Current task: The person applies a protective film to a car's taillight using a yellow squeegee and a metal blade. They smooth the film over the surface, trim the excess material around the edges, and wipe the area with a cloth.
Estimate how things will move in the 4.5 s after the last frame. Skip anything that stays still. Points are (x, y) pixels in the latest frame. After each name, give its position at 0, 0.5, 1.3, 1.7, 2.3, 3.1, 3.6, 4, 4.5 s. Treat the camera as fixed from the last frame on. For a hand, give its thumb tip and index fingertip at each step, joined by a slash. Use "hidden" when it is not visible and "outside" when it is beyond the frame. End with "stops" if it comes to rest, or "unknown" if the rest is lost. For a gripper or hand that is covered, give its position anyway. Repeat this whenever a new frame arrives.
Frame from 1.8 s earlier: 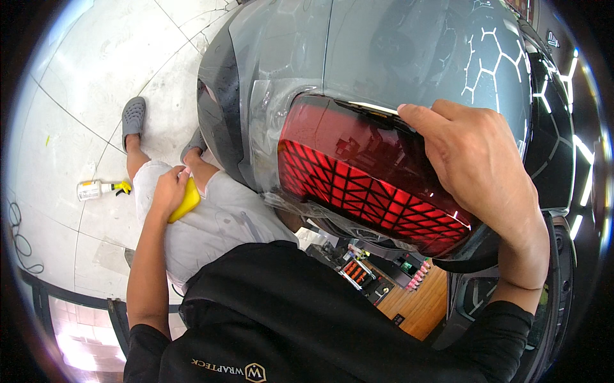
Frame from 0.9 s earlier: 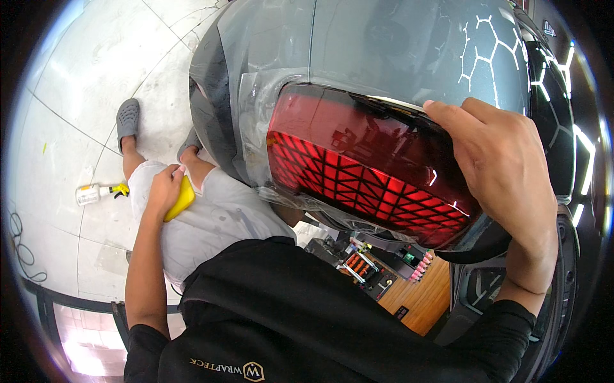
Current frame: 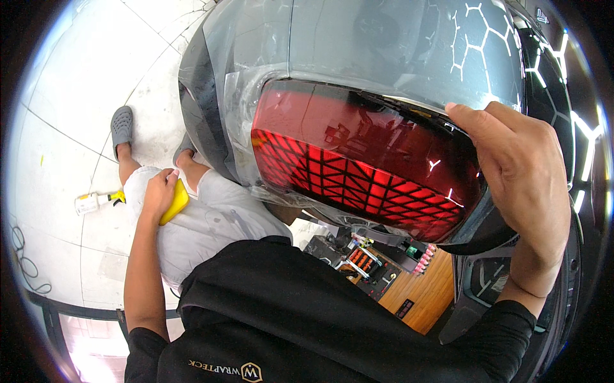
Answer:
metal snap-off utility knife: (428, 110) (447, 116) (475, 132) (485, 139) (461, 124) (462, 125) (462, 126) (469, 129) (485, 140)
right hand: (484, 136)/(465, 112) (498, 148)/(484, 123) (522, 165)/(506, 132) (531, 169)/(514, 138) (503, 158)/(493, 130) (505, 156)/(493, 129) (509, 158)/(496, 131) (518, 158)/(502, 128) (526, 168)/(512, 139)

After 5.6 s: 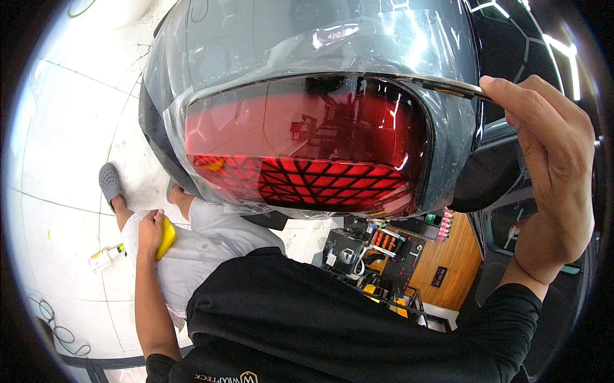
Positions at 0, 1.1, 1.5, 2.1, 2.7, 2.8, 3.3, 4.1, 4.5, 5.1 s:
yellow squeegee: (166, 237) (165, 236) (165, 236) (163, 236) (161, 236) (161, 237) (158, 236) (139, 261) (157, 266) (154, 272)
metal snap-off utility knife: (455, 88) (463, 118) (465, 123) (460, 144) (453, 159) (446, 166) (434, 172) (425, 179) (423, 186) (417, 185)
left hand: (160, 211)/(159, 212) (160, 210)/(158, 212) (159, 210)/(157, 212) (159, 210)/(157, 213) (157, 210)/(155, 212) (158, 210)/(155, 212) (156, 209)/(154, 211) (129, 232)/(126, 227) (149, 239)/(142, 235) (146, 246)/(140, 243)
right hand: (518, 107)/(489, 82) (516, 159)/(494, 118) (514, 164)/(496, 123) (499, 183)/(487, 145) (480, 196)/(476, 166) (470, 202)/(467, 171) (450, 215)/(455, 183) (425, 213)/(435, 198) (421, 214)/(432, 202) (416, 215)/(427, 195)

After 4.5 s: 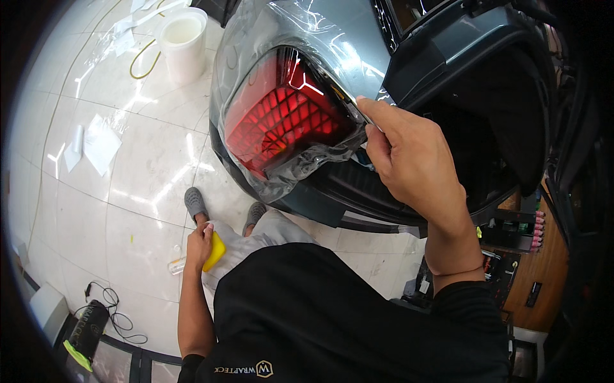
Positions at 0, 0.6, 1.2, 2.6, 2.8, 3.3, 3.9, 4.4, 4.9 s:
yellow squeegee: (215, 250) (212, 255) (215, 255) (222, 246) (221, 247) (220, 246) (314, 192) (322, 179) (331, 199)
metal snap-off utility knife: (345, 99) (350, 104) (364, 122) (380, 154) (382, 156) (382, 162) (377, 160) (379, 156) (384, 155)
clear protective film: (305, 165) (305, 165) (305, 165) (305, 165) (305, 165) (305, 165) (305, 165) (338, 127) (342, 139)
left hand: (210, 225)/(207, 225) (208, 230)/(205, 232) (213, 230)/(209, 231) (221, 221)/(218, 222) (220, 222)/(217, 224) (221, 220)/(217, 221) (323, 141)/(354, 132) (334, 132)/(354, 122) (347, 148)/(361, 149)
right hand: (373, 132)/(369, 111) (376, 137)/(366, 109) (389, 157)/(381, 129) (399, 195)/(397, 168) (402, 197)/(398, 169) (403, 200)/(396, 173) (395, 203)/(395, 172) (399, 199)/(399, 170) (406, 196)/(403, 170)

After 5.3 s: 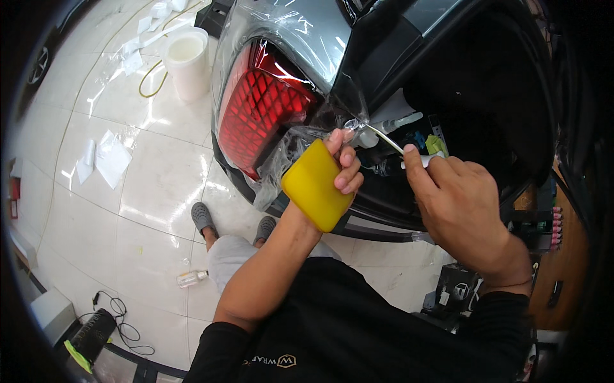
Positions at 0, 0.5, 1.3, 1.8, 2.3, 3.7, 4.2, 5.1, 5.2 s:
yellow squeegee: (317, 186) (303, 239) (276, 185) (275, 187) (307, 104) (183, 178) (203, 154) (109, 147) (116, 129)
metal snap-off utility knife: (391, 143) (452, 155) (351, 76) (376, 55) (351, 96) (300, 235) (260, 294) (140, 110) (148, 86)
clear protective film: (321, 126) (324, 134) (333, 111) (346, 101) (318, 126) (231, 150) (236, 144) (315, 151) (315, 151)
left hand: (328, 134)/(342, 139) (339, 203)/(352, 198) (287, 157)/(332, 120) (305, 145)/(332, 104) (329, 74)/(335, 63) (200, 152)/(203, 141) (217, 130)/(217, 131) (137, 117)/(146, 132) (148, 90)/(153, 106)
right hand: (424, 187)/(412, 152) (446, 155)/(447, 149) (346, 89)/(353, 94) (353, 63)/(354, 73) (330, 108)/(331, 108) (263, 235)/(276, 225) (235, 287)/(246, 281) (131, 119)/(149, 103) (135, 104)/(159, 86)

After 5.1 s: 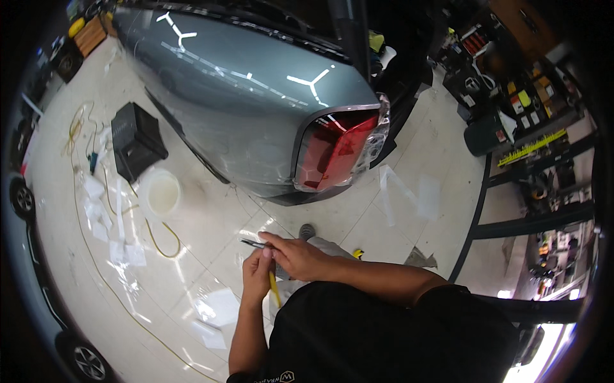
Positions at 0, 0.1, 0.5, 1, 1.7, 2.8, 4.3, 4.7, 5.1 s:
yellow squeegee: (274, 285) (270, 272) (256, 214) (352, 162) (367, 133) (313, 156) (354, 243) stops
metal snap-off utility knife: (259, 245) (249, 229) (224, 166) (230, 41) (229, 29) (240, 25) (405, 100) (402, 122) (398, 147)
left hand: (263, 250)/(274, 247) (252, 231)/(263, 231) (212, 155)/(227, 163) (231, 53)/(243, 41) (233, 42)/(242, 31) (239, 39)/(257, 31) (409, 109)/(407, 106) (404, 102)/(399, 99) (379, 110)/(375, 106)
right hand: (272, 253)/(262, 233) (268, 244)/(259, 218) (267, 217)/(261, 198) (339, 169)/(335, 144) (385, 136)/(380, 120) (304, 172)/(310, 154) (421, 212)/(428, 184) (395, 145)/(396, 130) (404, 160)/(395, 157)

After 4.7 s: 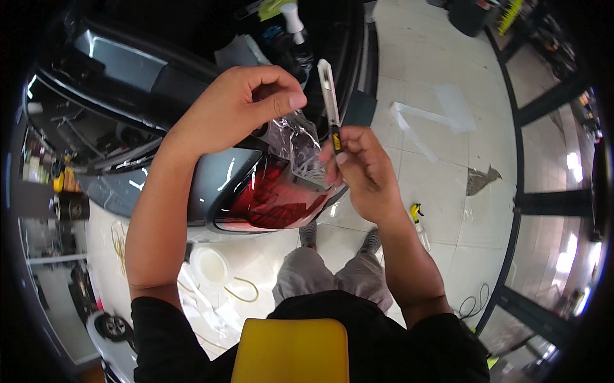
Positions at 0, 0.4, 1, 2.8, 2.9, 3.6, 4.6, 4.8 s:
metal snap-off utility knife: (332, 117) (356, 143) (319, 144) (311, 139) (311, 139) (313, 153) (309, 166) (311, 168)
clear protective film: (296, 142) (304, 148) (303, 144) (304, 158) (304, 158) (309, 145) (304, 152) (307, 153)
left hand: (300, 105)/(299, 97) (290, 128)/(289, 119) (285, 119)/(296, 104) (284, 116)/(294, 100) (284, 116)/(294, 100) (290, 132)/(281, 131) (290, 126)/(282, 129) (288, 126)/(279, 127)
right hand: (341, 158)/(331, 135) (372, 159)/(361, 157) (334, 146)/(325, 136) (328, 141)/(316, 133) (327, 142)/(316, 134) (326, 165)/(318, 154) (324, 177)/(318, 165) (325, 178)/(321, 167)

